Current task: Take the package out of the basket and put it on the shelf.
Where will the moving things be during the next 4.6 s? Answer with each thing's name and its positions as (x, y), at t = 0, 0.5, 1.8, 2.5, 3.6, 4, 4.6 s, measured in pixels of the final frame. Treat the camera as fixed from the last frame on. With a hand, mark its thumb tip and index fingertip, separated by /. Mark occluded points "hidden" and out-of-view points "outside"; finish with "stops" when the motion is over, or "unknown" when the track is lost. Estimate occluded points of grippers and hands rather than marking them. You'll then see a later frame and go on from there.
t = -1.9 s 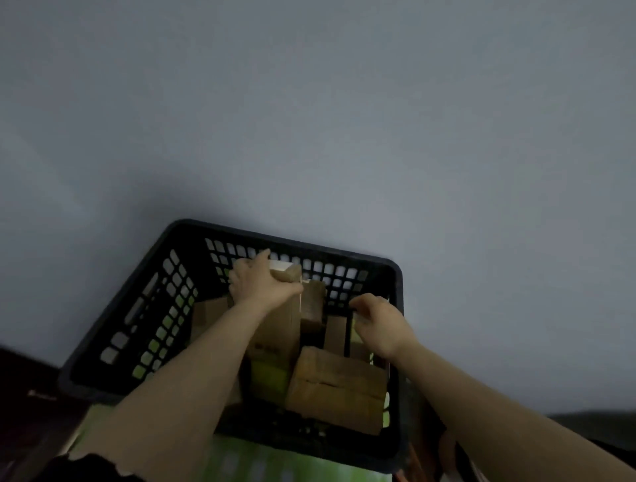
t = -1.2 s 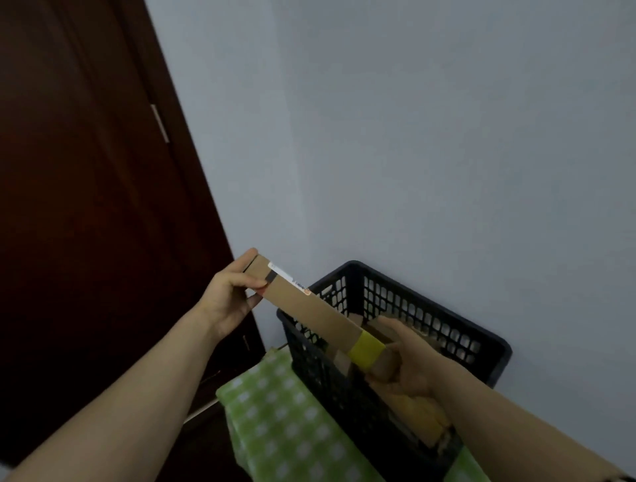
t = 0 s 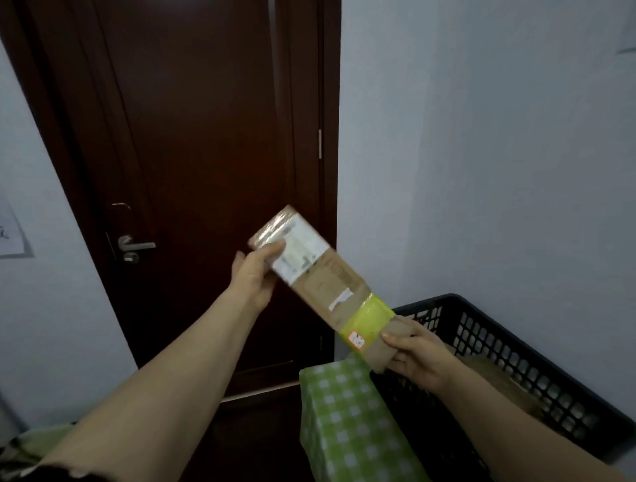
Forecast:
long cardboard box with yellow tape band: (331, 287) (358, 248) (354, 294) (250, 348) hidden hidden outside
left hand: (286, 245)/(265, 244) (344, 296)/(339, 279) (292, 297)/(290, 276) (207, 345)/(207, 321) unknown
right hand: (378, 339)/(377, 320) (360, 326)/(361, 317) (399, 286)/(398, 290) (298, 320)/(298, 279) unknown

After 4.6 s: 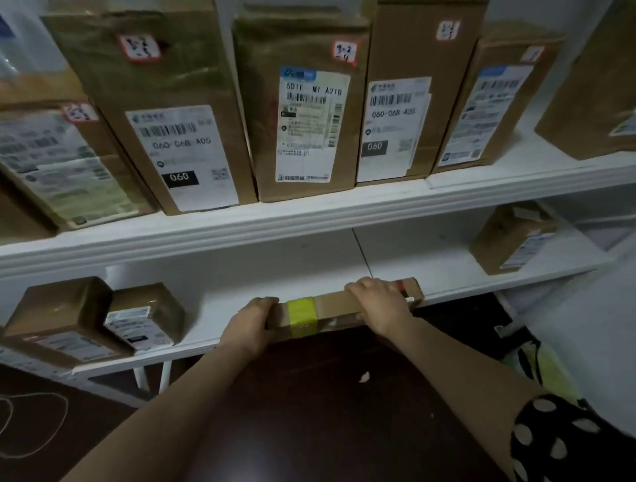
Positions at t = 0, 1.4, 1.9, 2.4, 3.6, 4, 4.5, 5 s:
long cardboard box with yellow tape band: (340, 310) (338, 291) (333, 302) stops
left hand: (278, 330)/(277, 295) (307, 320)/(304, 291) outside unknown
right hand: (358, 310)/(345, 284) (384, 343)/(392, 304) outside unknown

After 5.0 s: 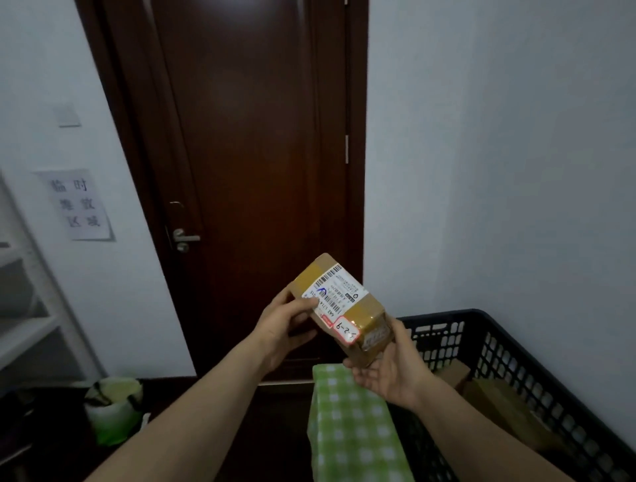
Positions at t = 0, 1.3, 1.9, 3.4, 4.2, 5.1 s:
small cardboard box with orange tape: (341, 308) (294, 307) (235, 321) outside outside outside
left hand: (319, 302)/(316, 288) (268, 339)/(244, 260) (208, 351)/(197, 304) outside outside outside
right hand: (383, 314)/(351, 336) (332, 301)/(331, 299) (272, 312)/(277, 307) outside outside outside

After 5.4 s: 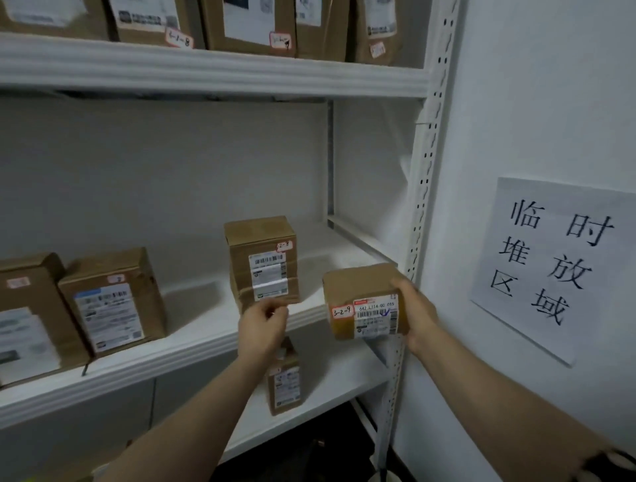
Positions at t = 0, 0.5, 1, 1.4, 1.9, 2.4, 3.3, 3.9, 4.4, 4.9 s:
small cardboard box with orange tape: (364, 301) (333, 269) (324, 269) stops
left hand: (283, 307)/(290, 302) (260, 315)/(222, 295) (265, 310)/(249, 297) (257, 316)/(239, 309) (279, 367)/(269, 356) unknown
right hand: (390, 282)/(388, 290) (349, 249)/(353, 258) (333, 254)/(340, 245) (351, 247)/(363, 252) (390, 359)/(408, 368) unknown

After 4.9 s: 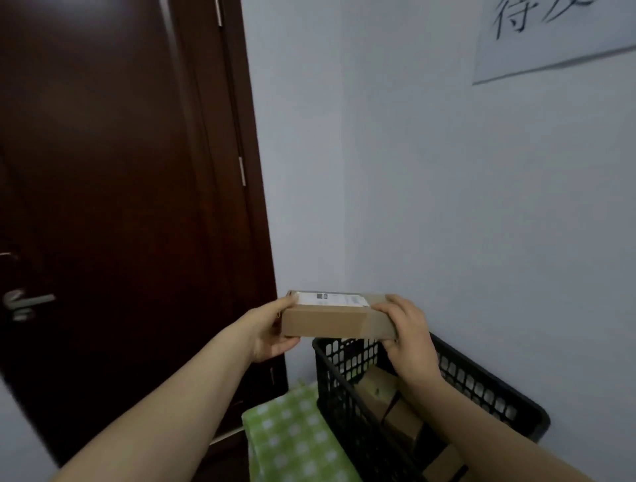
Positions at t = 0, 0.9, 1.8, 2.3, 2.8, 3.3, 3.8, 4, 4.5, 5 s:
flat cardboard box with white 010 label: (338, 315) (266, 340) (244, 327) (177, 335) (61, 349) outside outside outside hidden hidden
left hand: (300, 294)/(298, 317) (259, 348)/(262, 313) (226, 340)/(227, 320) (159, 352)/(161, 330) (36, 376)/(39, 353) outside outside unknown
right hand: (390, 344)/(372, 309) (304, 300)/(301, 279) (269, 328)/(267, 305) (207, 337)/(204, 309) (98, 346)/(111, 309) outside outside outside unknown

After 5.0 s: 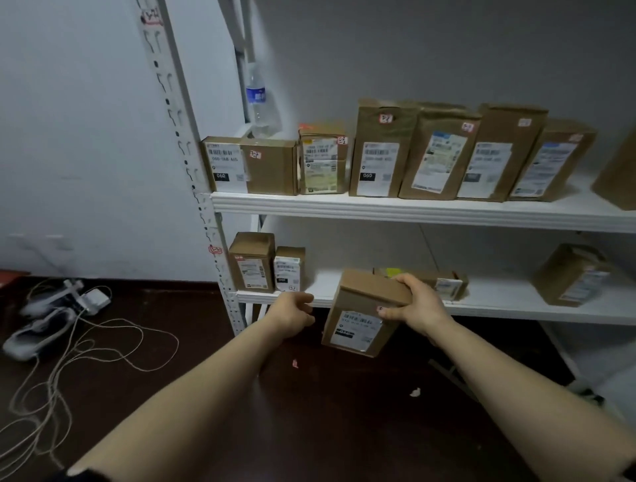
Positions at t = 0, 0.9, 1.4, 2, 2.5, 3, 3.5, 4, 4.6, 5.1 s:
flat cardboard box with white 010 label: (365, 312) (330, 261) (323, 260) (325, 259) (324, 259) (324, 259) (324, 259) hidden hidden hidden
left hand: (311, 323)/(309, 297) (285, 270)/(293, 245) (281, 276)/(289, 253) (281, 276)/(292, 253) (282, 270)/(290, 248) (331, 272)/(347, 248) (463, 401)/(484, 390) unknown
right hand: (373, 314)/(385, 286) (333, 259)/(341, 245) (327, 259)/(333, 243) (331, 264)/(344, 240) (333, 265)/(356, 240) (378, 274)/(402, 258) (531, 465)/(570, 471) unknown

